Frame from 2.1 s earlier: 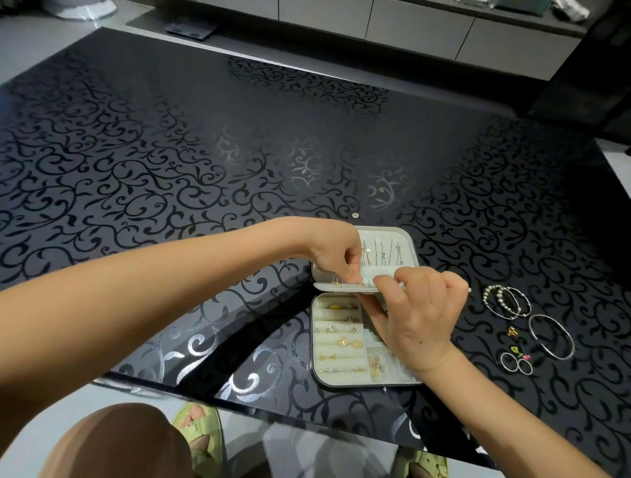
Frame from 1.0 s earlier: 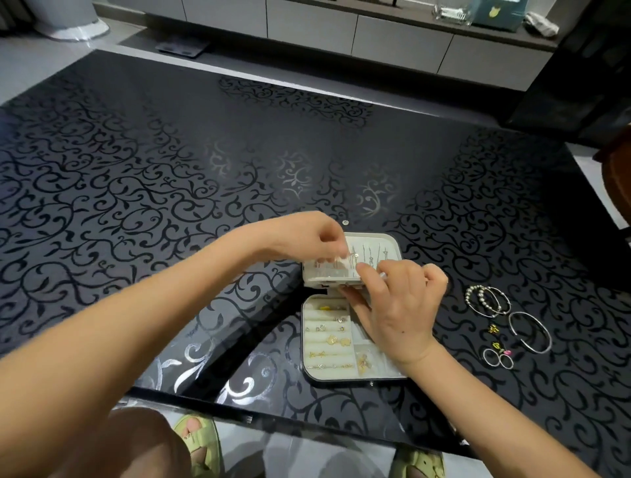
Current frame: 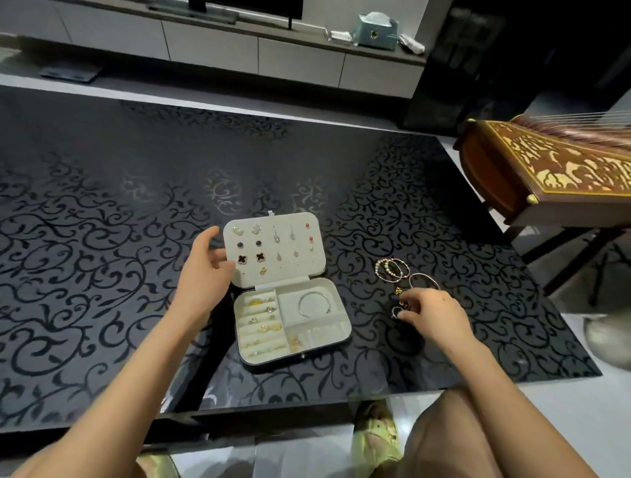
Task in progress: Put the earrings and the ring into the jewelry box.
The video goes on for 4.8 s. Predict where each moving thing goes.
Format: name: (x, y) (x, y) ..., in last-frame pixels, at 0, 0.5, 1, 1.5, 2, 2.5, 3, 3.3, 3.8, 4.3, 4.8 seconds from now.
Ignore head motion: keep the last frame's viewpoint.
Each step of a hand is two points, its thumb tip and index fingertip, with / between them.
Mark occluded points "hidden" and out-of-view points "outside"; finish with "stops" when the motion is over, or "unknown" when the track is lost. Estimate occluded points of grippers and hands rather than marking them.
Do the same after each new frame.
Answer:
small gold earring: (398, 291) (333, 279) (257, 265) (249, 260) (248, 264) (253, 267) (257, 268) hidden hidden hidden hidden
left hand: (232, 259)/(218, 223) (229, 269)/(247, 245) (247, 257)/(259, 261) (249, 253)/(251, 269) (247, 255)/(246, 267) (246, 255)/(246, 270) (236, 248)/(236, 267) (240, 247)/(241, 258) (238, 249)/(237, 261) (234, 281)/(223, 282) (248, 269)/(244, 274)
right hand: (397, 306)/(397, 291) (399, 279)/(401, 285) (261, 268)/(251, 262) (248, 263)/(242, 263) (243, 264)/(231, 264) (246, 266)/(238, 268) (254, 265)/(247, 274) (246, 277)/(245, 281) (245, 271)/(256, 261) (244, 277)/(265, 247) (277, 287)/(269, 268)

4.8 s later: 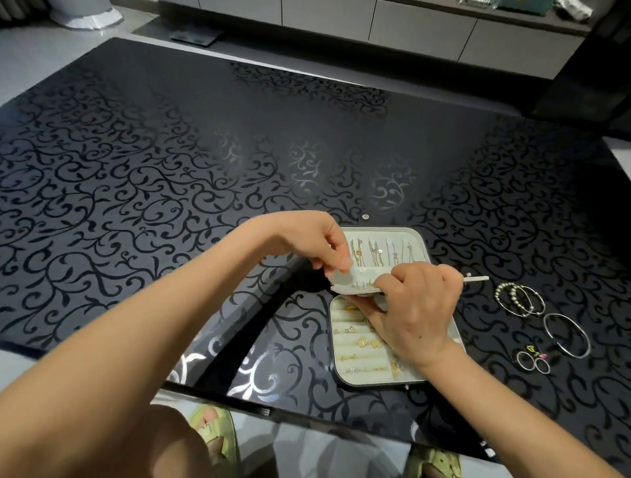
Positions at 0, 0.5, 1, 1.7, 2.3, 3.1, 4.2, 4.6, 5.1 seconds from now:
left hand: (350, 266)/(345, 270) (346, 272)/(339, 277) (345, 276)/(341, 279) (348, 280)/(343, 278) (345, 283)/(340, 282) (339, 276)/(335, 281) (329, 232)/(348, 253) (342, 259)/(337, 226) (326, 257)/(340, 237)
right hand: (375, 291)/(382, 274) (380, 298)/(381, 270) (376, 294)/(380, 269) (374, 288)/(383, 269) (373, 289)/(383, 271) (374, 288)/(379, 270) (345, 277)/(374, 215) (509, 293)/(523, 294) (497, 297)/(512, 305)

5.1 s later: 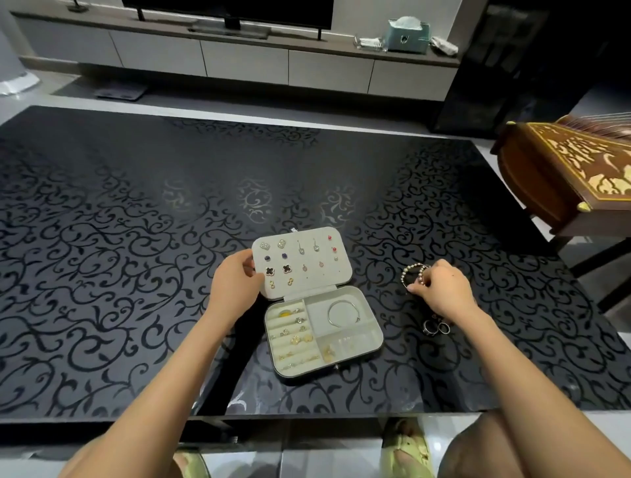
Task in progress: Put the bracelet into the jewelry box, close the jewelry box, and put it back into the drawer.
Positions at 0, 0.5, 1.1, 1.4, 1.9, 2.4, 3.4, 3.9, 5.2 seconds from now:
beaded silver bracelets: (416, 277) (401, 270) (332, 312) (334, 314) (331, 317) (324, 314) stops
plain silver bangle: (460, 301) (460, 301) (460, 301) (460, 301) (451, 292) (332, 311) hidden hidden (333, 313)
silver ring: (431, 327) (431, 327) (431, 327) (431, 327) (431, 327) (431, 327) (316, 312) (271, 319) (279, 324)
left hand: (258, 275)/(268, 255) (263, 263)/(271, 252) (304, 297)/(327, 294) (306, 312)/(339, 309) (293, 301)/(325, 304) (270, 291)/(294, 290) (255, 297)/(264, 291) (255, 315)/(264, 312) (265, 302)/(268, 301)
right hand: (406, 282)/(419, 286) (399, 287)/(412, 285) (340, 307)/(330, 310) (382, 295)/(363, 288) (456, 294)/(459, 297) (345, 322)/(348, 329) (314, 308)/(313, 313) (269, 309)/(269, 316) (430, 317)/(429, 324)

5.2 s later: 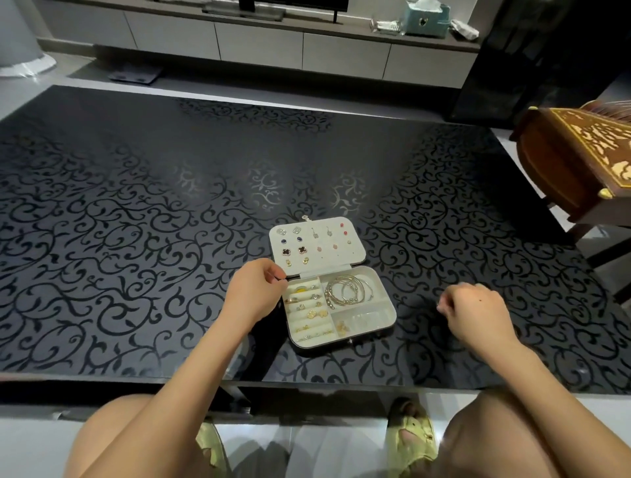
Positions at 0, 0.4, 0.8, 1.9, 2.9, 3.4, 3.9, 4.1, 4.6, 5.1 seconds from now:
yellow stud earring: (445, 298) (445, 298) (445, 298) (445, 298) (359, 311) (308, 319) (310, 324) stops
pink stud earring: (454, 301) (454, 301) (454, 301) (454, 301) (454, 301) (454, 301) (454, 301) (454, 301) (454, 301) (432, 301)
green stud earring: hidden hidden hidden (447, 300) (447, 300) (447, 300) (447, 300) (447, 300) (447, 300) (412, 293)
left hand: (281, 278)/(284, 277) (294, 291)/(282, 281) (293, 288)/(282, 280) (297, 307)/(287, 283) (261, 278)/(279, 274) (254, 278)/(274, 275) (260, 276)/(278, 274) (273, 274)/(283, 276) (297, 279)/(303, 274) (459, 287)/(454, 282)
right hand: (442, 298)/(441, 304) (307, 280)/(308, 287) (312, 288)/(309, 296) (342, 329)/(310, 318) (437, 285)/(445, 295) (305, 314)/(306, 323) (309, 317)/(307, 321) (305, 317)/(313, 316) (456, 306)/(455, 295) (468, 298)/(470, 300)

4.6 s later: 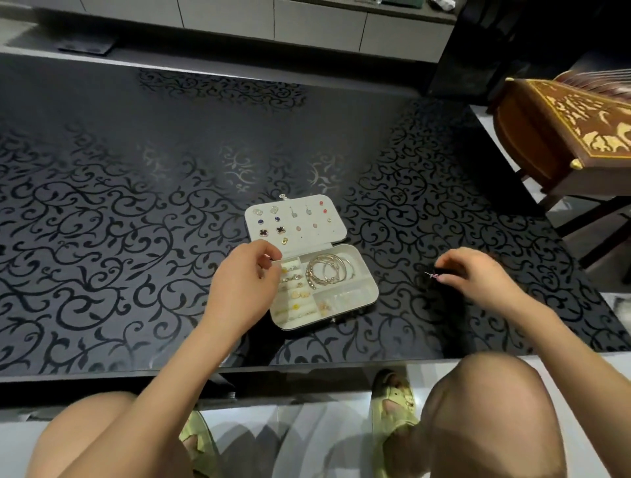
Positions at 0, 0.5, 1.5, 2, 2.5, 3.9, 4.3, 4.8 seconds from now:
pink stud earring: (435, 276) (410, 277) (351, 280) (307, 307) (304, 304) hidden hidden hidden
green stud earring: (429, 275) (393, 270) (305, 258) (281, 264) (288, 274) (313, 302) stops
left hand: (276, 261)/(282, 256) (440, 262)/(435, 257) (307, 258)/(311, 260) (285, 261)/(284, 261) (290, 272)/(288, 271) (315, 293)/(313, 290) (311, 294)/(308, 291) (310, 296)/(308, 294)
right hand: (436, 281)/(435, 270) (448, 272)/(449, 274) (348, 278)/(349, 286) (309, 300)/(306, 306) (302, 298)/(316, 297) (327, 282)/(333, 286) (327, 281)/(333, 284) (327, 277)/(334, 280)

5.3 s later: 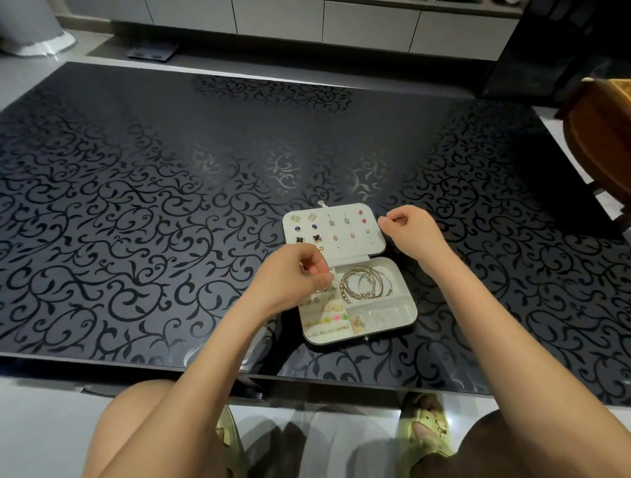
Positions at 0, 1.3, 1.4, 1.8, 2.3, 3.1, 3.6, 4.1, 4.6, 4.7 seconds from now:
jewelry box: (346, 272) (346, 272) (346, 272) (346, 272) (346, 272) (346, 272) (349, 268) (354, 283) (351, 302) (353, 303)
left hand: (336, 275)/(329, 276) (342, 308)/(334, 304) (341, 309)/(334, 305) (336, 309)/(333, 305) (340, 306)/(334, 302) (278, 216)/(266, 221) (312, 212)/(309, 201) (319, 255)/(314, 223) (326, 330)/(330, 290) (330, 347)/(331, 306)
right hand: (378, 218)/(384, 217) (335, 314)/(337, 314) (335, 312)/(338, 316) (342, 304)/(341, 319) (338, 304)/(337, 315) (369, 216)/(372, 230) (380, 175)/(379, 167) (354, 235)/(366, 223) (371, 312)/(382, 283) (376, 322)/(380, 289)

